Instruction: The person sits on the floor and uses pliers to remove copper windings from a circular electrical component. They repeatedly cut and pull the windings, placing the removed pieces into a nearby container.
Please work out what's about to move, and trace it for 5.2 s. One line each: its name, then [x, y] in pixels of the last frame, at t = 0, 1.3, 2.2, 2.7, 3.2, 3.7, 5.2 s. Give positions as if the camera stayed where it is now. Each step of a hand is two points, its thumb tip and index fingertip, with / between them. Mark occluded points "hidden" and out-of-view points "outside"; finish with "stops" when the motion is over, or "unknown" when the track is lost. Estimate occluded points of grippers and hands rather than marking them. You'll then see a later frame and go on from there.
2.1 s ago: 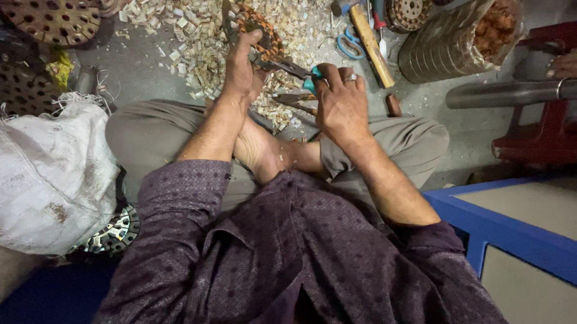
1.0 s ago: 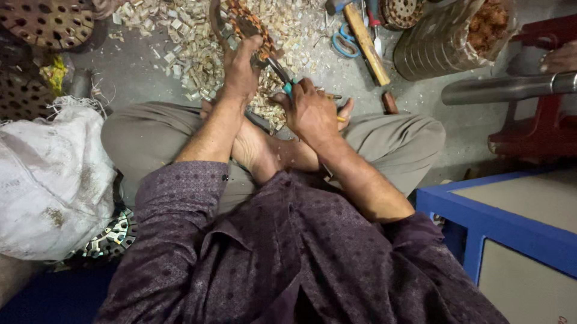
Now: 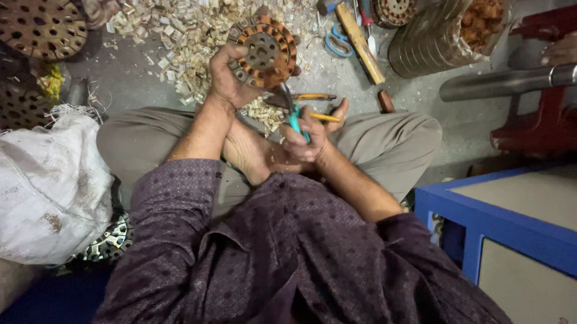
round stator with copper windings: [262, 52] [253, 42] [255, 44] [246, 40] [244, 46] [246, 47] [254, 44]
teal-handled pliers: [292, 112] [531, 64] hidden hidden [302, 89] [292, 85] [288, 91]
left hand: [245, 51]/[266, 39] [226, 25]/[255, 25] [225, 23]/[253, 20] [218, 25]/[244, 20] [232, 40]/[250, 33] [241, 42]/[250, 36] [250, 48]/[258, 37]
right hand: [309, 109]/[305, 132] [545, 81]/[561, 70] [477, 29]/[486, 26] unknown

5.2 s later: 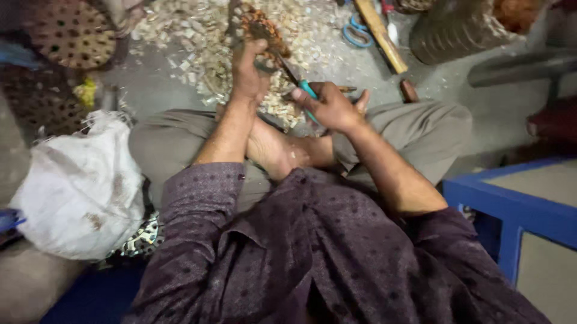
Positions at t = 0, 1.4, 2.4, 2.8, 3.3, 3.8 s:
teal-handled pliers: [300, 84] [563, 37] [305, 75] [301, 86] [296, 84] [293, 77]
left hand: [260, 42]/[268, 30] [237, 19]/[266, 17] [248, 36]/[261, 31] [251, 40]/[257, 31] [258, 43]/[229, 10] [258, 40]/[260, 27]
right hand: [296, 93]/[300, 103] [574, 48]/outside [322, 99]/[317, 82] [303, 104]/[309, 100] [295, 103]/[302, 95] [291, 94]/[304, 89]

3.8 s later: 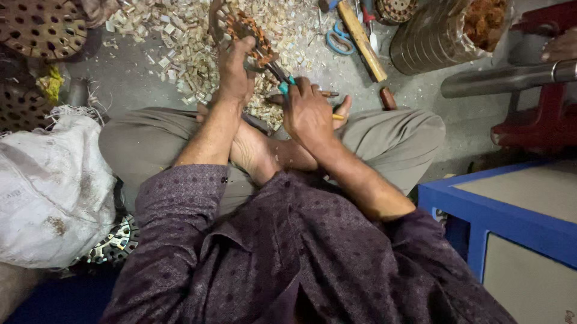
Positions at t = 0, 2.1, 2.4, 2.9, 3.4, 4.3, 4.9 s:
teal-handled pliers: [283, 80] hidden [426, 60] [293, 81] [286, 92] [292, 87] [437, 59]
left hand: [249, 42]/[251, 29] [209, 20]/[230, 7] [213, 20]/[250, 19] [224, 26]/[248, 27] [231, 33]/[243, 27] [251, 44]/[264, 30] [216, 19]/[248, 17]

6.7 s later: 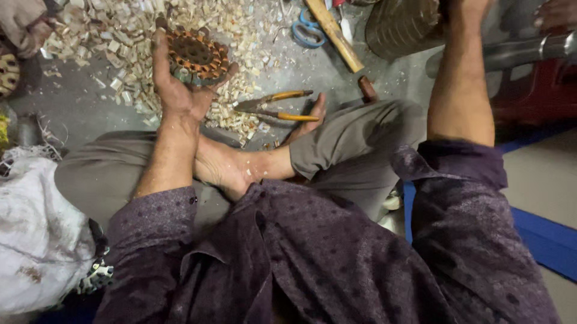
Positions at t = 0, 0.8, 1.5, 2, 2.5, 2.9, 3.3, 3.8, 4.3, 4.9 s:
round stator with copper windings: [197, 58] [191, 61] [188, 71] [182, 69] [179, 69] [190, 69] [201, 81] [189, 67] [186, 63] [178, 75]
teal-handled pliers: hidden hidden [255, 94] [238, 110] [230, 100] [241, 109] [241, 127] [361, 60] [324, 75] [280, 93]
left hand: [157, 43]/[193, 33] [147, 53]/[177, 38] [174, 66]/[188, 53] [175, 68]/[184, 57] [177, 68]/[182, 55] [182, 72]/[197, 60] [180, 77]/[210, 61] [150, 56]/[188, 46] [135, 53]/[177, 33] [135, 60]/[180, 49]

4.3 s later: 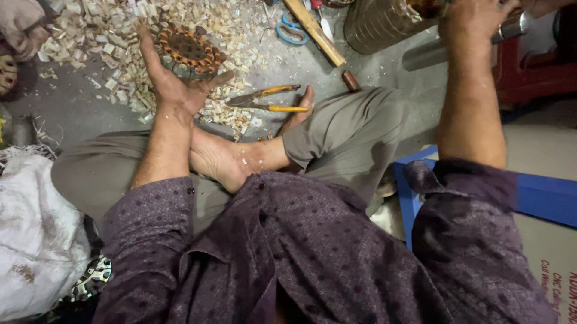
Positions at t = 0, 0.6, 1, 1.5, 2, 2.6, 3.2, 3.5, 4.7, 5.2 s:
round stator with copper windings: [188, 50] [181, 62] [184, 63] [178, 62] [179, 54] [192, 56] [187, 59] [199, 54] [180, 55] [187, 61]
teal-handled pliers: [324, 62] [281, 80] [242, 88] [236, 100] [230, 89] [245, 101] [359, 51] [442, 13] hidden [259, 77]
left hand: [139, 37]/[177, 21] [138, 45]/[182, 36] [147, 45]/[188, 39] [149, 48]/[178, 40] [185, 53]/[186, 40] [192, 70]/[201, 56] [165, 44]/[187, 29] [162, 39]/[197, 31] [136, 40]/[171, 23] [166, 48]/[186, 39]
right hand: [467, 16]/outside [298, 98]/[294, 83] [254, 104]/[251, 90] [236, 117]/[246, 107] [230, 109]/[245, 101] [257, 95]/[262, 117] [350, 62]/[348, 69] [454, 27]/[463, 17] outside [270, 97]/[270, 77]

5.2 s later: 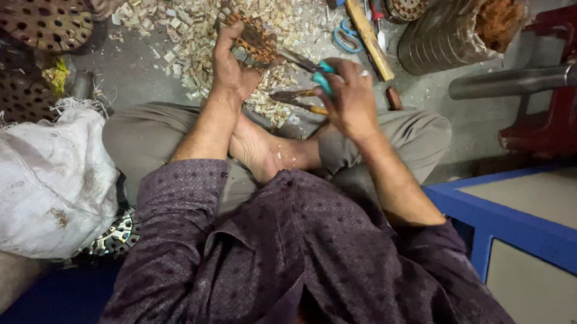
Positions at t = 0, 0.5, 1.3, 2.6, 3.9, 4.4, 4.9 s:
round stator with copper windings: [252, 42] [249, 40] [246, 38] [267, 40] [250, 35] stops
teal-handled pliers: [316, 70] [302, 73] [294, 82] [296, 87] hidden hidden hidden
left hand: [236, 25]/[255, 21] [235, 24]/[253, 23] [241, 32]/[248, 29] [258, 40]/[269, 32] [221, 15]/[247, 1] [221, 15]/[249, 4] [221, 20]/[242, 14]
right hand: [321, 91]/[326, 72] [304, 94]/[308, 73] [290, 97]/[298, 89] [305, 84]/[300, 101] [533, 60]/[541, 43] unknown

